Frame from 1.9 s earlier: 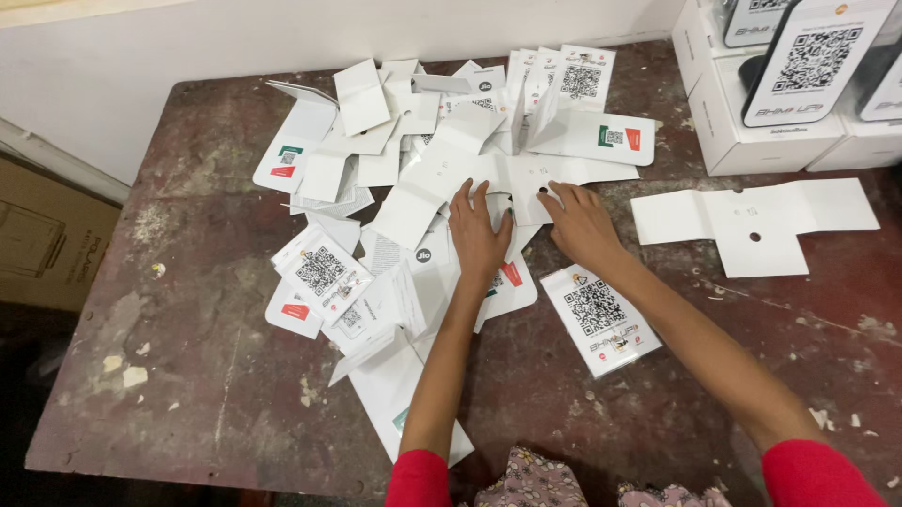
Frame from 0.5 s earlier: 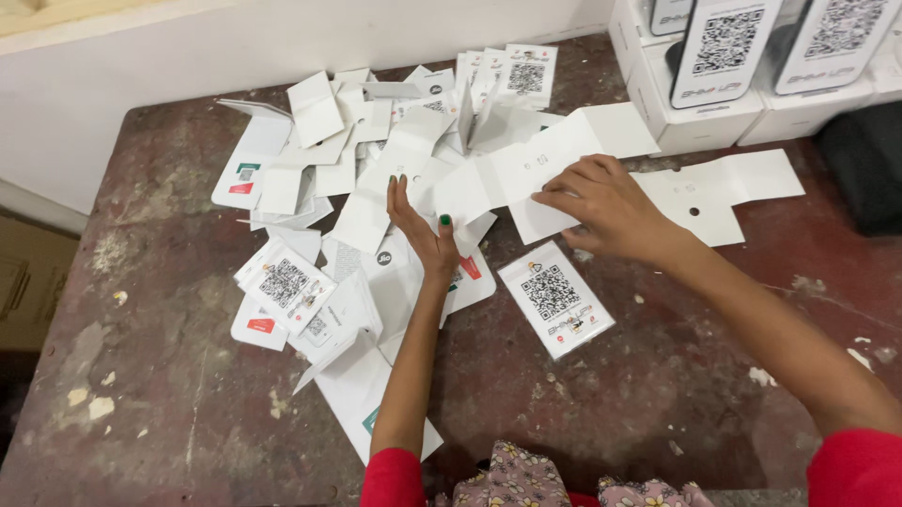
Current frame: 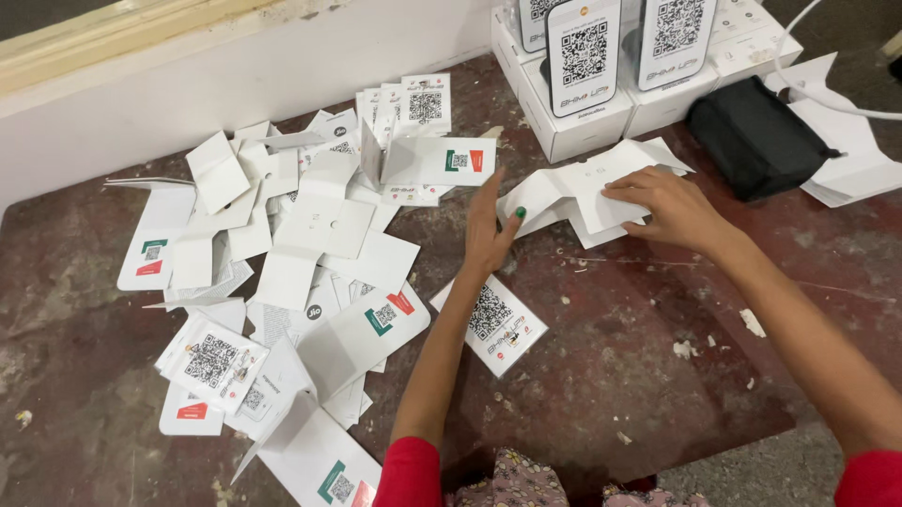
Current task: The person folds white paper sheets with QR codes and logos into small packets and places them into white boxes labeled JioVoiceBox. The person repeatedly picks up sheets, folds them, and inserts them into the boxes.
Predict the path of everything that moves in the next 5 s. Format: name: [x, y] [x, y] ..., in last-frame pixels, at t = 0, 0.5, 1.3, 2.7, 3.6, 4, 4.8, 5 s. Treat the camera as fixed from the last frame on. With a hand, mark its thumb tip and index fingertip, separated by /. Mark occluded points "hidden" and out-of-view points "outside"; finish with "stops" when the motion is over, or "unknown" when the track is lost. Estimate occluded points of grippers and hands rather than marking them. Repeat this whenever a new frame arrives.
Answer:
white T-shaped cardboard insert: [317, 223] [317, 223] [317, 223] [316, 221] [318, 225] [315, 228] [507, 164] [562, 161]
left hand: [523, 210]/[499, 167] [544, 224]/[515, 186] [537, 232]/[515, 191] [321, 255]/[288, 245] [329, 270]/[287, 260] [327, 267]/[299, 266] [480, 225]/[456, 199] [533, 216]/[521, 187]
right hand: [626, 227]/[606, 194] [626, 235]/[604, 211] [590, 240]/[585, 210] [358, 222]/[331, 224] [353, 267]/[351, 229] [346, 261]/[346, 230] [545, 171]/[531, 162] [619, 178]/[612, 160]

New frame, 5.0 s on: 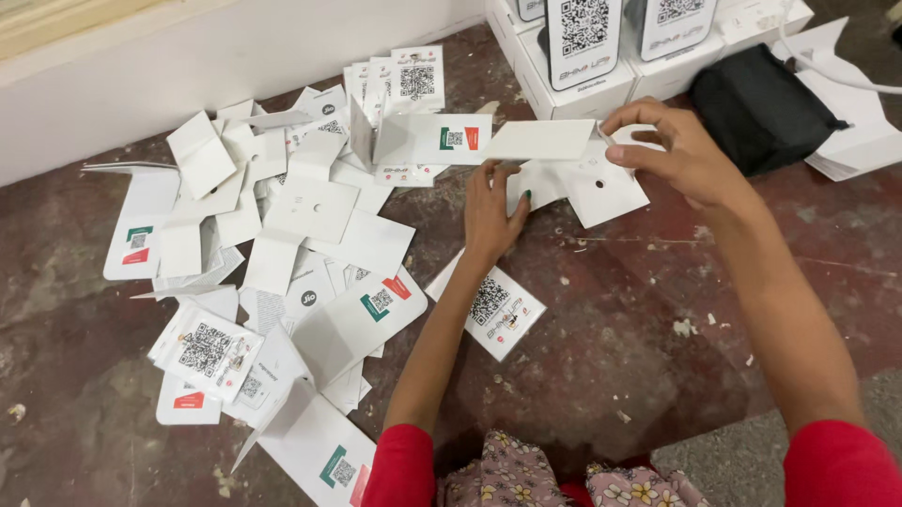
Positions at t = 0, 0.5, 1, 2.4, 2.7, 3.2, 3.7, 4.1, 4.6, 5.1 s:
white T-shaped cardboard insert: [557, 141] [600, 169] [599, 164] [593, 183] [593, 183] [593, 183] [593, 183] [593, 183] [593, 183] hidden
white T-shaped cardboard insert: [303, 207] [303, 207] [303, 207] [303, 207] [303, 207] [298, 208] [299, 213] [332, 192] [559, 170] [602, 164]
left hand: [527, 199]/[514, 169] [500, 198]/[482, 164] [539, 200]/[500, 158] [441, 220]/[413, 194] [315, 247]/[286, 235] [300, 250]/[280, 241] [329, 255]/[325, 261] [376, 232]/[367, 221] [498, 205]/[491, 184] [504, 188]/[494, 161]
right hand: [616, 159]/[609, 139] [580, 199]/[610, 170] [575, 209]/[603, 179] [461, 218]/[462, 189] [333, 248]/[321, 217] [323, 252]/[308, 215] [309, 248]/[305, 215] [345, 234]/[354, 186] [562, 210]/[584, 168] [580, 181]/[618, 158]

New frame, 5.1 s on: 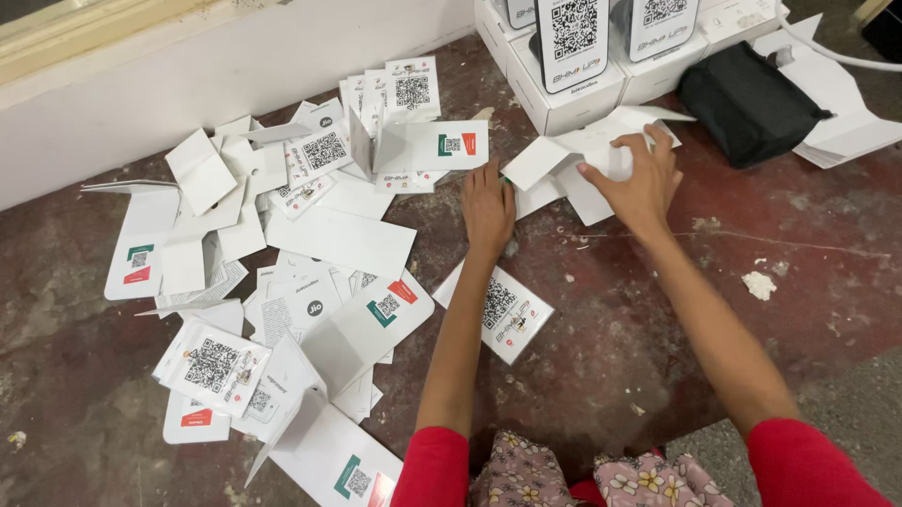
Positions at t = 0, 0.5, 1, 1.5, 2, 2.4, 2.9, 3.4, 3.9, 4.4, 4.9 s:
white T-shaped cardboard insert: [599, 158] [593, 153] [590, 156] [590, 161] [588, 158] [592, 158] [582, 180] stops
white T-shaped cardboard insert: [207, 218] [207, 218] [207, 218] [207, 218] [207, 218] [207, 218] [207, 218] [207, 218] [203, 226] [226, 223] [270, 262]
left hand: [507, 185]/[495, 159] [501, 179]/[484, 150] [542, 194]/[513, 155] [543, 197]/[515, 155] [541, 198]/[514, 154] [545, 200]/[516, 154] [450, 205]/[405, 172] [279, 227]/[237, 225] [225, 225]/[212, 226] [235, 220]/[236, 215] [309, 247]/[272, 240]
right hand: [582, 174]/[617, 149] [571, 187]/[603, 163] [569, 195]/[605, 164] [569, 197]/[602, 168] [570, 198]/[603, 174] [570, 199]/[605, 179] [466, 224]/[471, 183] [319, 261]/[297, 222] [297, 277]/[287, 236] [301, 264]/[285, 217] [336, 265]/[313, 216]

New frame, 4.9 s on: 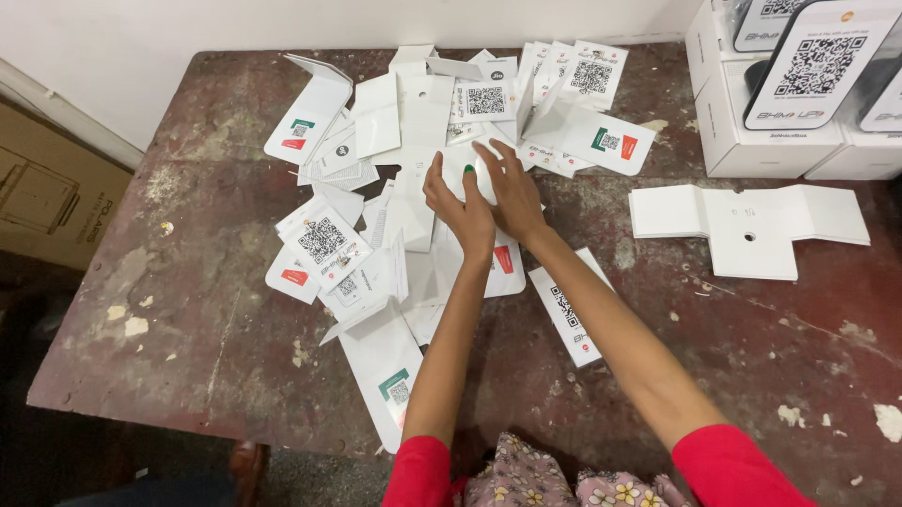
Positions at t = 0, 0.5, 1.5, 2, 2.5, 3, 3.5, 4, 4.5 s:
white T-shaped cardboard insert: [419, 176] [425, 173] [574, 126] [805, 198] [778, 201] [773, 208] [767, 210] [761, 212] [743, 228]
left hand: [470, 173]/[440, 155] [471, 197]/[459, 195] [522, 205]/[520, 187] [672, 206]/[670, 180] [683, 196]/[666, 160] [687, 219]/[670, 161] [688, 230]/[676, 169] [682, 230]/[673, 174] [619, 210]/[608, 180]
right hand: [475, 202]/[478, 149] [452, 200]/[441, 135] [582, 195]/[625, 105] [772, 233]/[850, 190] [745, 227]/[821, 206] [743, 226]/[810, 228] [745, 224]/[787, 212] [741, 229]/[759, 208] [645, 214]/[682, 165]

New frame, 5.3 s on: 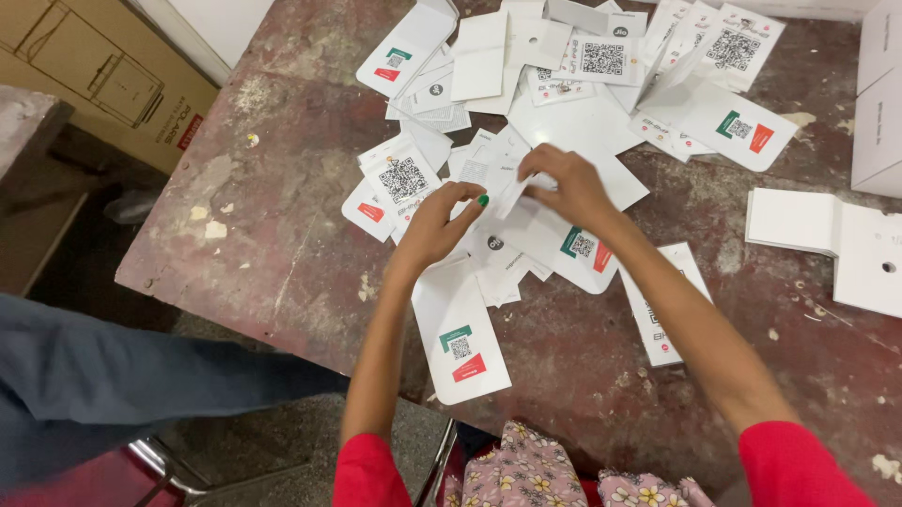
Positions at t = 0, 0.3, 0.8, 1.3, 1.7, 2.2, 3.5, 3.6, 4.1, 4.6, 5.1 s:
white T-shaped cardboard insert: [523, 45] [523, 45] [523, 45] [516, 50] [490, 38] [527, 69] [893, 246] [883, 244] [875, 241] hidden hidden
folded white card with green and red QR label: [557, 232] [567, 167] [579, 163] stops
left hand: [483, 204]/[482, 194] [502, 204]/[504, 189] [509, 140]/[509, 114] [497, 100]/[499, 98] [464, 45]/[454, 53] [569, 93]/[559, 99] [758, 190]/[784, 158] [760, 190]/[782, 161] [785, 189]/[783, 163] [793, 255]/[823, 174] [790, 248]/[824, 183]
right hand: [524, 194]/[525, 177] [575, 123]/[631, 62] [507, 166]/[516, 145] [507, 159]/[513, 131] [513, 156]/[519, 126] [603, 172]/[627, 154] outside [888, 302]/[900, 241] [832, 274]/[876, 236] [857, 283]/outside [841, 283]/outside

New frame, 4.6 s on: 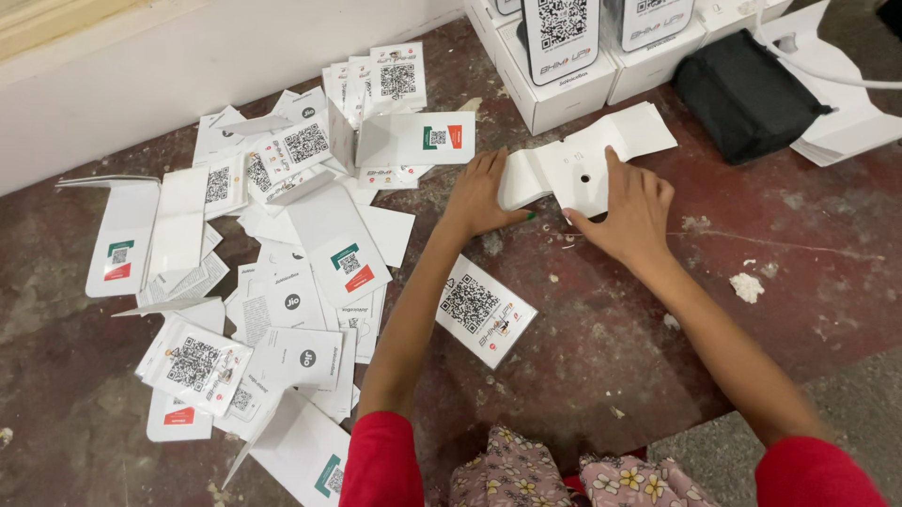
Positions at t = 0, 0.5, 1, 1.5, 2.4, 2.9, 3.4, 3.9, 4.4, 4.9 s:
stack of white cardboard inserts: [581, 166] [583, 162] [594, 150] [754, 143] [877, 198] [888, 188] [888, 187] [888, 187] [888, 187] hidden
BHIM UPI QR code card: [475, 310] [475, 310] [475, 310] [475, 310] [475, 310] [475, 310] [475, 310] [475, 310] [475, 310] [459, 340]
left hand: [527, 216]/[501, 148] [520, 212]/[506, 154] [531, 212]/[519, 146] [676, 218]/[665, 140] [834, 244]/[824, 182] [830, 246]/[822, 166] [700, 209]/[687, 156] [688, 208]/[667, 163] [625, 208]/[621, 172] [400, 322]/[395, 310]
right hand: [567, 216]/[612, 151] [566, 216]/[631, 136] [582, 212]/[649, 126] [742, 214]/[876, 126] [880, 256]/outside [890, 240]/outside [725, 149]/[726, 109] [725, 124]/[715, 97] [630, 185]/[626, 157] [459, 339]/[439, 290]

